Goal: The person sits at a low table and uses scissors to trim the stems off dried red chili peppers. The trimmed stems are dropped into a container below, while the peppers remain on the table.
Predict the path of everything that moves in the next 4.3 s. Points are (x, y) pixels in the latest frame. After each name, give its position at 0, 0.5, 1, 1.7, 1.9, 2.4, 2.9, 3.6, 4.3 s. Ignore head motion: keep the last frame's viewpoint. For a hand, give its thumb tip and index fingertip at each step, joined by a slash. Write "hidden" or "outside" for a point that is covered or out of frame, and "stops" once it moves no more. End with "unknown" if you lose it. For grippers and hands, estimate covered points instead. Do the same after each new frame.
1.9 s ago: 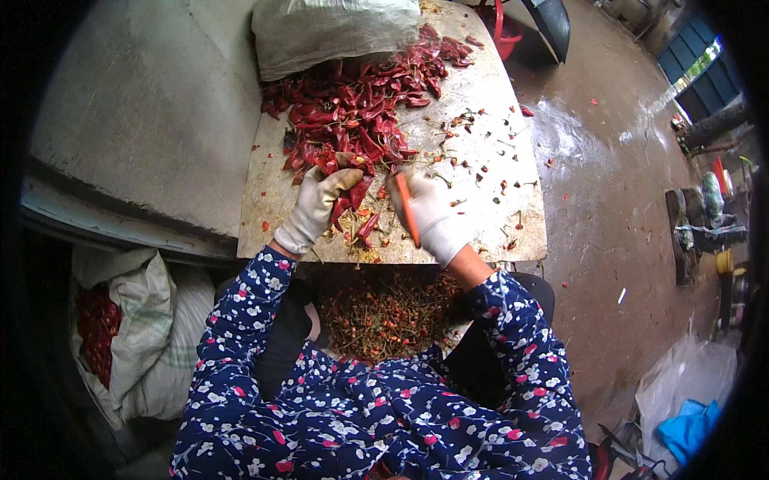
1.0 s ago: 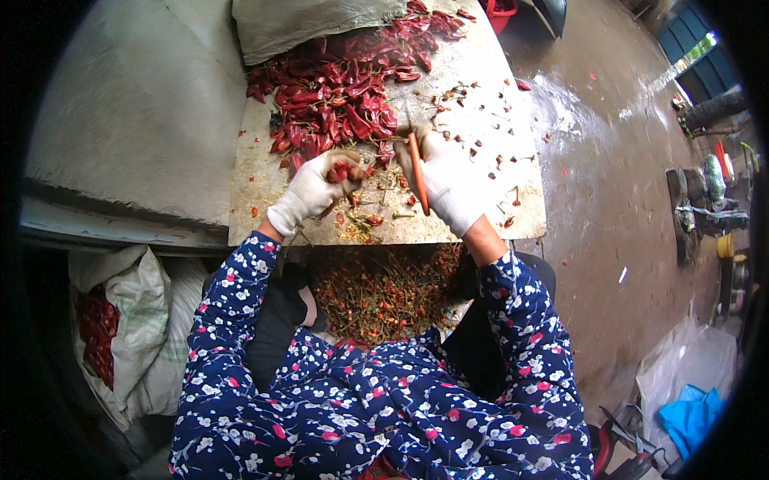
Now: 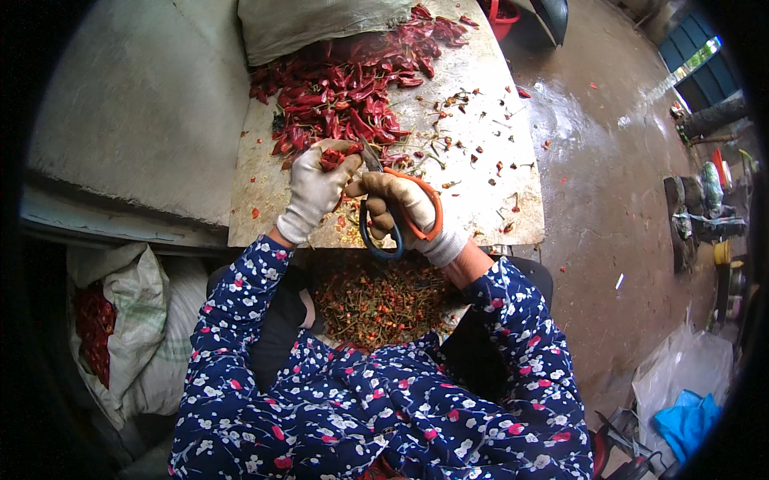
scissors with orange and dark blue handles: (387, 196) (464, 169) (440, 181) stops
handful of dried red chili peppers: (334, 160) (319, 176) (88, 318) hidden hidden hidden hidden hidden hidden
handful of dried red chili peppers: hidden hidden hidden hidden hidden (360, 168) (355, 184) (368, 171) (369, 221)
left hand: (354, 156)/(350, 147) (340, 176)/(335, 154) (89, 320)/(73, 311) (358, 174)/(358, 158) (382, 175)/(388, 153) (354, 181)/(353, 158) (350, 178)/(347, 168) (366, 175)/(368, 160) (367, 225)/(366, 220)
right hand: (381, 172)/(357, 185) (456, 155)/(463, 152) (440, 157)/(441, 141) (443, 129)/(443, 124) (444, 124)/(446, 130) (367, 180)/(361, 160) (351, 198)/(351, 186) (375, 179)/(375, 151) (442, 186)/(445, 174)

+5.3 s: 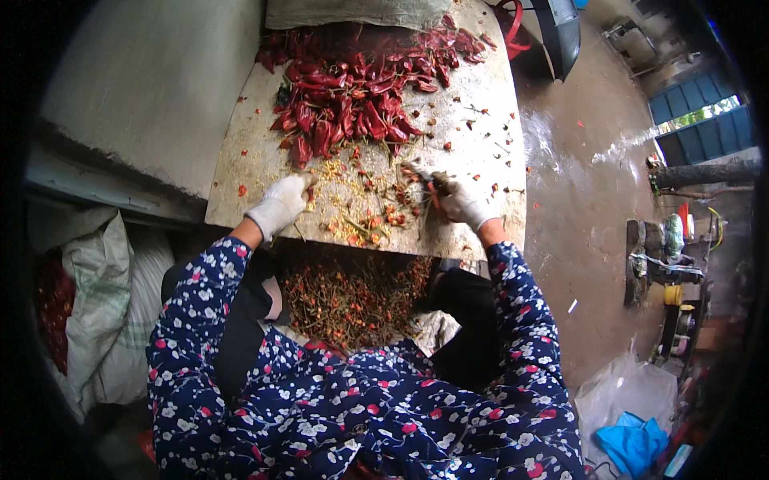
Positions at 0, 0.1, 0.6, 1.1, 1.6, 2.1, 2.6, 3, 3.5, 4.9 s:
scissors with orange and dark blue handles: (430, 188) (401, 207) (390, 272) (360, 280) (367, 278) (368, 277) (389, 274) (374, 276) (415, 237) hidden
handful of dried red chili peppers: (308, 192) (318, 194) (334, 236) (341, 241) (346, 237) (349, 234) (351, 225) (354, 233) (324, 186) (290, 149)
left hand: (305, 194)/(314, 181) (317, 194)/(325, 183) (334, 242)/(342, 235) (338, 249)/(347, 235) (347, 243)/(351, 234) (349, 239)/(353, 227) (349, 228)/(352, 212) (352, 238)/(358, 222) (322, 179)/(331, 161) (290, 117)/(293, 110)
right hand: (434, 185)/(433, 179) (401, 208)/(400, 203) (385, 272)/(395, 259) (356, 275)/(364, 250) (357, 280)/(366, 252) (365, 274)/(371, 248) (373, 259)/(377, 244) (374, 269)/(376, 245) (412, 227)/(419, 223) (385, 140)/(392, 128)

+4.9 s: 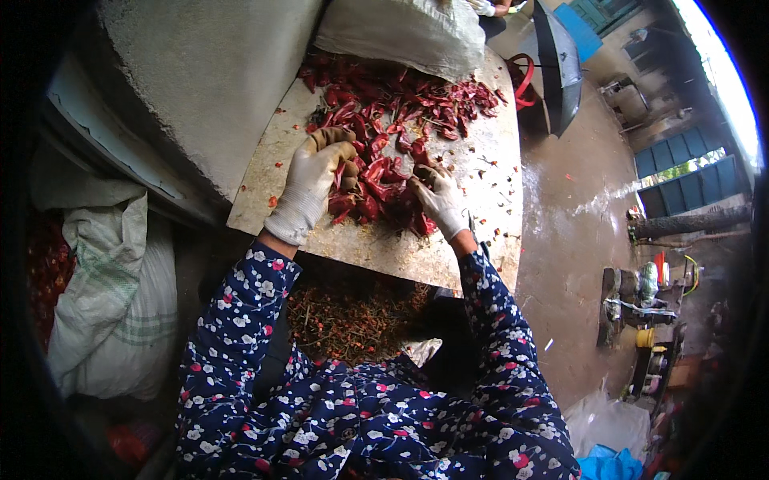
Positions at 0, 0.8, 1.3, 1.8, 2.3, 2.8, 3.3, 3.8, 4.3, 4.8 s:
handful of dried red chili peppers: (341, 174) (406, 189) (402, 214) (412, 222) (357, 170) (407, 211) (408, 220) (373, 189) (385, 187) (404, 210)
left hand: (348, 144)/(349, 138) (416, 200)/(417, 175) (416, 233)/(410, 229) (413, 241)/(429, 215) (374, 170)/(372, 157) (414, 221)/(417, 179) (429, 231)/(426, 233) (372, 172)/(396, 166) (404, 195)/(403, 173) (418, 223)/(415, 186)
right hand: (411, 179)/(417, 169) (425, 203)/(414, 190) (415, 208)/(412, 203) (464, 185)/(458, 188) (418, 222)/(432, 208) (440, 198)/(431, 196) (431, 211)/(425, 207) (402, 244)/(415, 252) (433, 204)/(437, 199) (427, 214)/(426, 195)

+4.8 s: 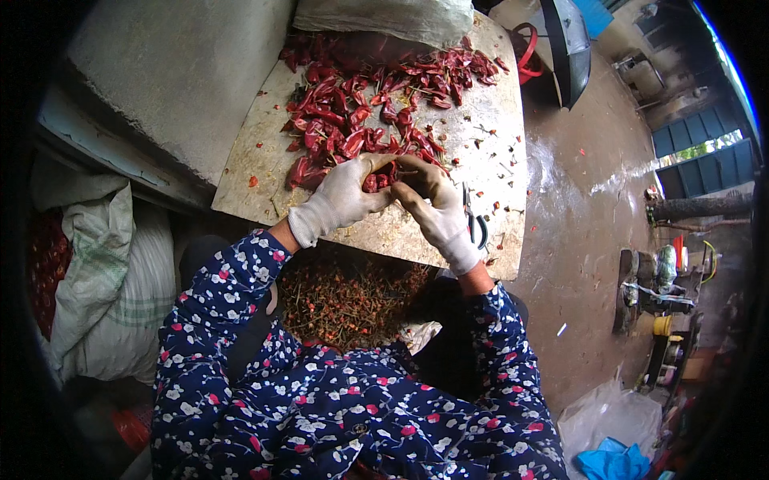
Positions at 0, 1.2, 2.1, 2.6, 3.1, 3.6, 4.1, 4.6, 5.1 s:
handful of dried red chili peppers: (379, 180) (321, 164) (366, 170) (383, 199) (317, 159) (367, 176) (369, 176) (369, 185) (313, 156)
left hand: (395, 194)/(392, 155) (322, 120)/(343, 110) (375, 169)/(370, 151) (391, 196)/(398, 190) (314, 110)/(329, 105) (366, 186)/(385, 146) (385, 170)/(384, 153) (381, 189)/(391, 162) (291, 107)/(327, 103)
right hand: (400, 183)/(401, 164) (401, 158)/(401, 148) (392, 166)/(391, 151) (418, 149)/(403, 160) (376, 176)/(379, 144) (381, 165)/(389, 141) (397, 166)/(402, 147) (440, 140)/(431, 153) (343, 189)/(359, 164)

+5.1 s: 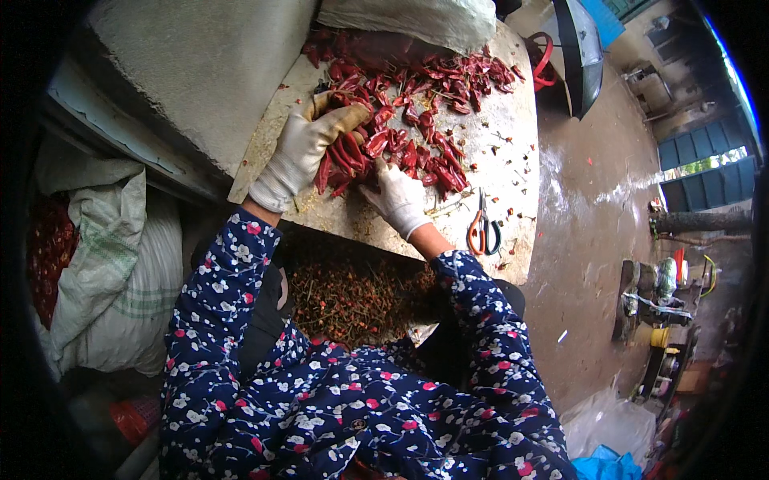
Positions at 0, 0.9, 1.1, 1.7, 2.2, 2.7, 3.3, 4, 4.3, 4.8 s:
handful of dried red chili peppers: (340, 154) (385, 173) (395, 177) (418, 202) hidden hidden hidden hidden hidden hidden
white woven sack with green stripes, filled with chilies: (106, 270) (106, 270) (106, 270) (106, 270) (106, 270) (96, 259) (80, 273) (100, 279) stops
left hand: (320, 102)/(356, 101) (396, 166)/(388, 147) (405, 179)/(397, 156) (428, 221)/(434, 188) unknown
right hand: (362, 188)/(379, 164) (415, 171)/(426, 145) (418, 167)/(421, 161) (488, 153)/(477, 153) (454, 159)/(446, 169) (399, 228)/(400, 233) (399, 243)/(400, 229) (397, 255)/(397, 247) (397, 239)/(404, 232) (403, 184)/(402, 179)

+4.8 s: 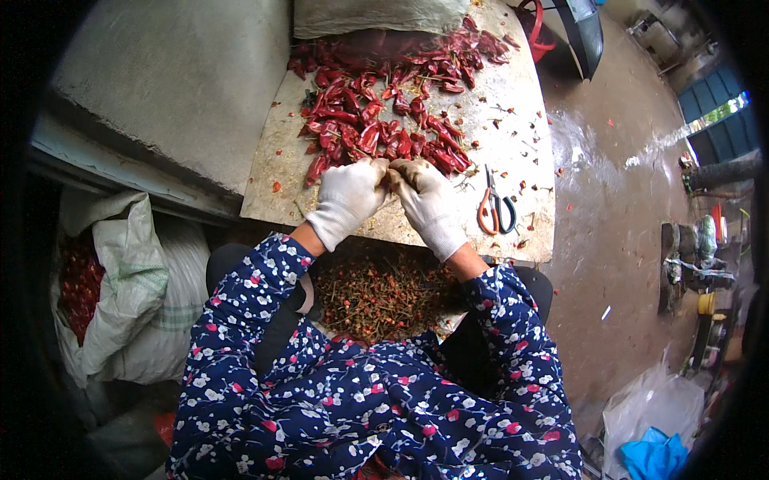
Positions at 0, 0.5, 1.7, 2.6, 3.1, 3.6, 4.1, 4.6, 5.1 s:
handful of dried red chili peppers: (387, 178) (338, 138) (372, 173) (312, 129) (349, 150) (368, 162) (378, 172) (385, 168) (395, 179)
left hand: (383, 181)/(383, 166) (348, 147)/(352, 135) (383, 186)/(385, 176) (329, 135)/(325, 133) (364, 152)/(358, 147) (386, 162)/(388, 145) (387, 176)/(385, 160) (396, 169)/(397, 154) (394, 181)/(396, 177)
right hand: (391, 174)/(393, 169) (411, 165)/(402, 168) (392, 178)/(390, 162) (389, 226)/(406, 229) (393, 181)/(402, 159) (384, 171)/(382, 167) (402, 163)/(399, 164) (413, 156)/(408, 157) (411, 167)/(401, 168)

